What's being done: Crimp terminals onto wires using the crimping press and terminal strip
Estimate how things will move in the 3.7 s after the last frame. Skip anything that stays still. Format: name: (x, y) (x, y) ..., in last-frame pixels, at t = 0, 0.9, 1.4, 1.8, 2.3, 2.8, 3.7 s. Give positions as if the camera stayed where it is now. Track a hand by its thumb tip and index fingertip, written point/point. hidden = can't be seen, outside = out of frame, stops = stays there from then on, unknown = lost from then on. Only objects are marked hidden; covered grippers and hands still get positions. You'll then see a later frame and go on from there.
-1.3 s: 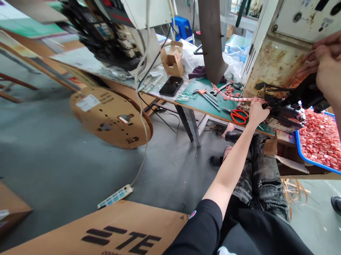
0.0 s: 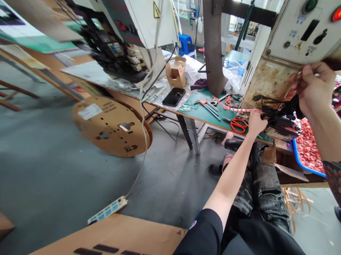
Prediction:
long thin hex key: (286, 96) (289, 90) (290, 89) (291, 91) (290, 89) hidden hidden
thin silver metal rod: hidden hidden hidden hidden hidden (261, 125) (242, 132)
left hand: (265, 118)/(267, 116) (265, 118)/(268, 116) (265, 118)/(267, 116) (264, 118)/(267, 116) (265, 118)/(267, 116) (258, 124)/(262, 125) (232, 133)/(237, 135)
right hand: (299, 66)/(306, 70) (296, 74)/(290, 73) (305, 73)/(297, 69) (300, 70)/(295, 74) (305, 62)/(300, 72) unknown

